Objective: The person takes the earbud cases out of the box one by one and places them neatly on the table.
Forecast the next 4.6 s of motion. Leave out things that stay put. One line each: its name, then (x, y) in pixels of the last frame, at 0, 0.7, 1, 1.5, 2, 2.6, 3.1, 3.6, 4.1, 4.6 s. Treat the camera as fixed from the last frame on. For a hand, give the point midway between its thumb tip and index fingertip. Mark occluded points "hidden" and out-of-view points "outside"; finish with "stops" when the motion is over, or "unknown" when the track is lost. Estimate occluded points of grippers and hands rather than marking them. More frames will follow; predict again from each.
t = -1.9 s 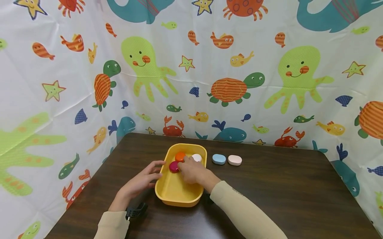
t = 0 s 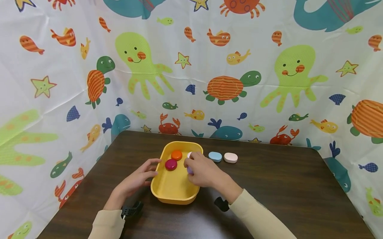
purple earbud case: (190, 171) (204, 164) (209, 160) (221, 155) (231, 152) (239, 154) (240, 158) (241, 159) (241, 159) hidden
right hand: (176, 171) (189, 164) (195, 160) (207, 155) (215, 153) (225, 154) (227, 157) (227, 159) (227, 158) (224, 153)

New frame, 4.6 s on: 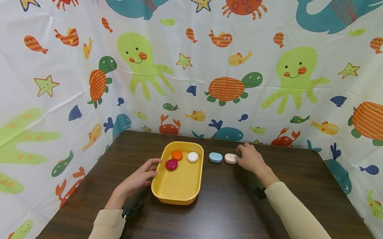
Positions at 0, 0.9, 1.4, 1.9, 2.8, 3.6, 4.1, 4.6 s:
right hand: (224, 154) (215, 152) (206, 154) (197, 155) (186, 152) (177, 149) (173, 151) (173, 154)

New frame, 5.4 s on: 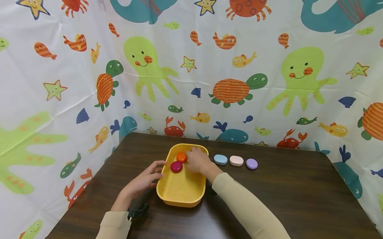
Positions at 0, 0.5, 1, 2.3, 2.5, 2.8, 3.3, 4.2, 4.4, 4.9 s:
white round earbud case: hidden hidden hidden (185, 170) (186, 170) (188, 168) (195, 166) (209, 162) (211, 162) (216, 163)
right hand: (175, 159) (175, 160) (175, 164) (172, 171) (173, 170) (174, 169) (180, 168) (195, 161) (197, 162) (201, 164)

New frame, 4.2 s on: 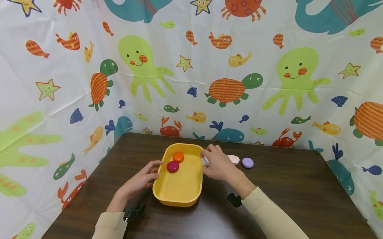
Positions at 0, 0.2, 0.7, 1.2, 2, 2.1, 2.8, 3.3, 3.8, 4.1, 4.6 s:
white round earbud case: (205, 161) (208, 161) (212, 163) (213, 165) (213, 170) (213, 171) (212, 171) (212, 170) hidden hidden hidden
right hand: (191, 161) (193, 161) (197, 163) (199, 166) (199, 170) (199, 170) (198, 171) (198, 168) (196, 165) (195, 162) (192, 159)

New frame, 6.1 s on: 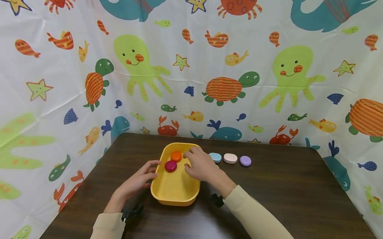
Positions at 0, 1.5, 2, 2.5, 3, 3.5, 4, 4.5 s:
magenta earbud case: (171, 166) (171, 166) (169, 168) (169, 171) (171, 175) (173, 177) (176, 179) (178, 176)
right hand: (173, 162) (159, 165) (157, 169) (157, 173) (158, 176) (162, 179) (163, 180) (165, 178)

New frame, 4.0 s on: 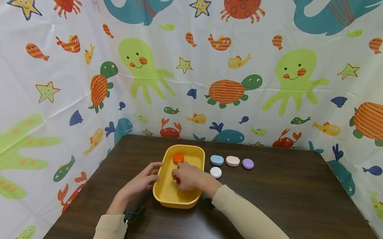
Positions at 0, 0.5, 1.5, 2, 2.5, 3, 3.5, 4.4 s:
magenta earbud case: (178, 181) (181, 177) (190, 173) (197, 170) (203, 167) (209, 165) (215, 164) (225, 166)
right hand: (166, 182) (167, 180) (177, 175) (183, 173) (188, 169) (194, 167) (200, 166) (211, 167)

